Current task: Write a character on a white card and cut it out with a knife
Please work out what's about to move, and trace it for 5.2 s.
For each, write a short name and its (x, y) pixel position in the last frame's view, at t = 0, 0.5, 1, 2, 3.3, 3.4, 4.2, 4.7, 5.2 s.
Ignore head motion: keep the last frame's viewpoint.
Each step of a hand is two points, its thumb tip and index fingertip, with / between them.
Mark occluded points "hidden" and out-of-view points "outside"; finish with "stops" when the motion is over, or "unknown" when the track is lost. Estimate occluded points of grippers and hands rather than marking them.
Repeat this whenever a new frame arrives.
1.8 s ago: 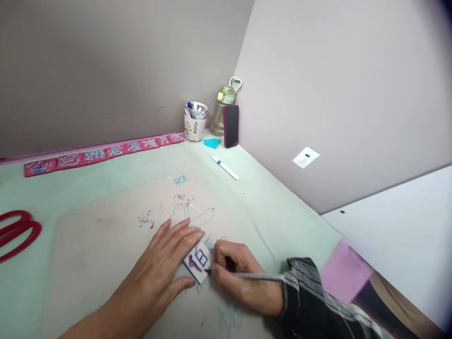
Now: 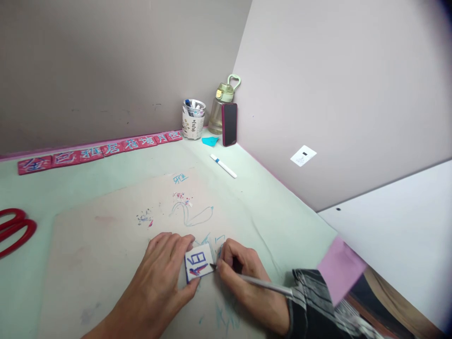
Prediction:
small white card with blue character: (199, 262) (200, 264) (201, 268) (201, 270) (175, 258) (175, 261) (175, 256) (177, 259) (178, 263)
silver craft knife: (251, 280) (254, 287) (252, 285) (252, 285) (221, 233) (221, 235) (226, 242) (225, 255) (226, 259)
left hand: (188, 268)/(196, 245) (193, 267)/(199, 248) (199, 281)/(206, 249) (197, 283)/(204, 251) (165, 270)/(180, 240) (165, 276)/(177, 244) (164, 279)/(165, 269) (175, 270)/(167, 268) (181, 264)/(171, 279)
right hand: (221, 263)/(234, 272) (221, 262)/(232, 273) (221, 262)/(232, 274) (219, 261)/(232, 274) (189, 251)/(191, 238) (186, 258)/(191, 242) (189, 253)/(197, 242) (187, 272)/(194, 259) (186, 276)/(194, 265)

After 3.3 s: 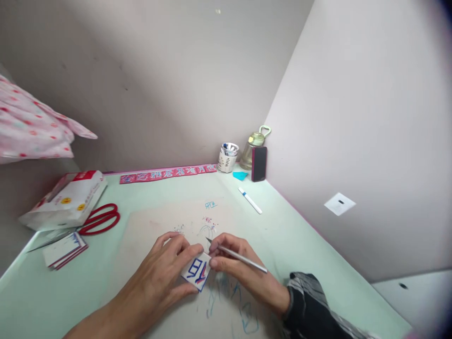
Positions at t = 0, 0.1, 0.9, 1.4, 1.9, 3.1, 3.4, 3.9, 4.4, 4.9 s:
silver craft knife: (237, 256) (237, 259) (241, 267) (238, 279) (239, 284) (241, 281) (241, 279) (242, 277) (243, 266) (241, 267)
left hand: (187, 279)/(204, 254) (186, 284)/(201, 256) (187, 282)/(190, 272) (196, 279)/(191, 274) (202, 273)/(193, 284) (199, 277)/(195, 290) (199, 277)/(194, 291) (198, 279)/(192, 292) (193, 268)/(197, 269) (190, 270)/(194, 274)
right hand: (211, 261)/(212, 253) (207, 267)/(212, 257) (209, 266)/(216, 260) (205, 280)/(212, 274) (204, 285)/(211, 279) (206, 284)/(213, 277) (205, 283)/(214, 277) (209, 280)/(217, 274) (214, 267)/(220, 261) (211, 270)/(218, 263)

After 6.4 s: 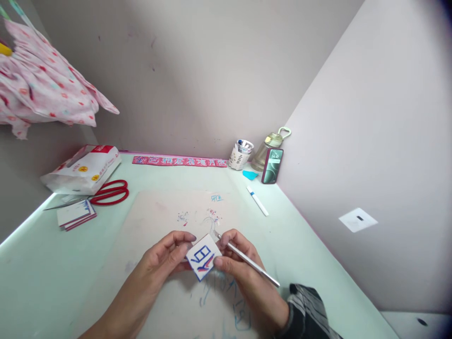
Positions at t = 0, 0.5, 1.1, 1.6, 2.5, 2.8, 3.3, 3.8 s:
small white card with blue character: (203, 257) (203, 258) (198, 265) (197, 271) stops
silver craft knife: (246, 259) (244, 269) (240, 265) (246, 250) (242, 263) (241, 266) (239, 291) (223, 292)
left hand: (187, 239)/(193, 241) (189, 259)/(200, 258) (192, 274)/(202, 236) (185, 284)/(199, 248) (192, 281)/(200, 252) (194, 279)/(201, 253) stops
right hand: (215, 262)/(224, 249) (211, 263)/(221, 255) (209, 264)/(216, 255) (235, 235)/(218, 250) (216, 253)/(229, 263) (216, 255)/(228, 264) (215, 265)/(221, 282) (211, 279)/(215, 291)

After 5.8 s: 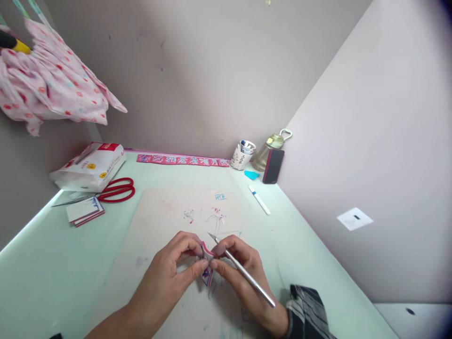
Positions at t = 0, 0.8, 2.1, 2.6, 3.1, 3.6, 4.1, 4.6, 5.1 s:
silver craft knife: (242, 269) (241, 276) (244, 263) (244, 271) (244, 275) (244, 270) (245, 264) (247, 256) (247, 252)
left hand: (205, 257)/(200, 262) (202, 258)/(199, 268) (203, 256)/(204, 260) (207, 256)/(200, 260) (201, 257)/(202, 265) (200, 261)/(199, 266) (200, 263)/(197, 271) (198, 264)/(193, 270) (197, 250)/(194, 248)
right hand: (211, 262)/(218, 258) (210, 265)/(217, 263) (213, 259)/(223, 254) (211, 262)/(221, 259) (211, 261)/(218, 261) (210, 262)/(221, 258) (212, 263)/(223, 255) (218, 259)/(226, 253) (220, 249)/(226, 245)

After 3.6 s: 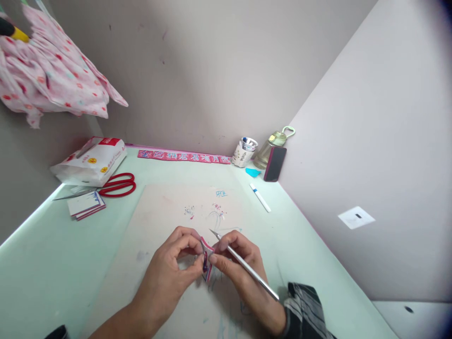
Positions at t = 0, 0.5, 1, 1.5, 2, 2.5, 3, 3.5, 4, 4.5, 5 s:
small white card with blue character: (208, 261) (208, 266) (210, 265) (209, 258) (206, 262) (185, 229) (198, 238) (213, 240) stops
silver craft knife: (244, 265) (245, 259) (247, 251) (247, 248) (245, 251) (249, 238) (225, 234) (257, 237) (250, 233) (247, 239) (247, 244)
left hand: (200, 256)/(200, 260) (200, 258)/(197, 266) (198, 258)/(193, 264) (197, 244)/(194, 243) (204, 243)/(201, 240) (177, 216)/(175, 214) (192, 223)/(191, 221) (204, 255)/(206, 225) (207, 244)/(212, 225) stops
right hand: (210, 257)/(221, 253) (212, 258)/(223, 250) (218, 254)/(226, 248) (220, 245)/(227, 240) (216, 254)/(223, 244) (231, 229)/(229, 232) (212, 223)/(205, 219) (232, 229)/(233, 237) (227, 228)/(231, 230) (229, 230)/(233, 236) (228, 232)/(233, 238)

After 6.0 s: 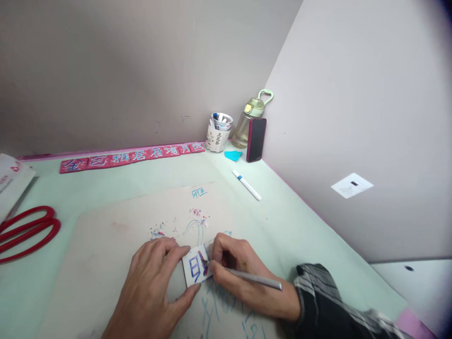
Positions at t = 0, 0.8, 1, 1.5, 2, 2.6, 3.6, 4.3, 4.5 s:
small white card with blue character: (197, 266) (195, 264) (200, 269) (200, 271) (204, 280) (201, 288) stops
silver craft knife: (242, 275) (250, 267) (249, 264) (248, 255) (250, 265) (245, 274) (243, 273) stops
left hand: (190, 275)/(189, 253) (184, 273)/(183, 249) (189, 279)/(189, 256) (191, 281)/(187, 253) (193, 288)/(191, 262) (193, 287)/(196, 274) (190, 285)/(195, 279) (191, 285)/(196, 290) (190, 285)/(197, 279)
right hand: (213, 265)/(224, 268) (218, 266)/(231, 266) (223, 264)/(232, 263) (220, 260)/(221, 253) (215, 277)/(222, 259) (209, 286)/(217, 268) (207, 284)/(215, 268) stops

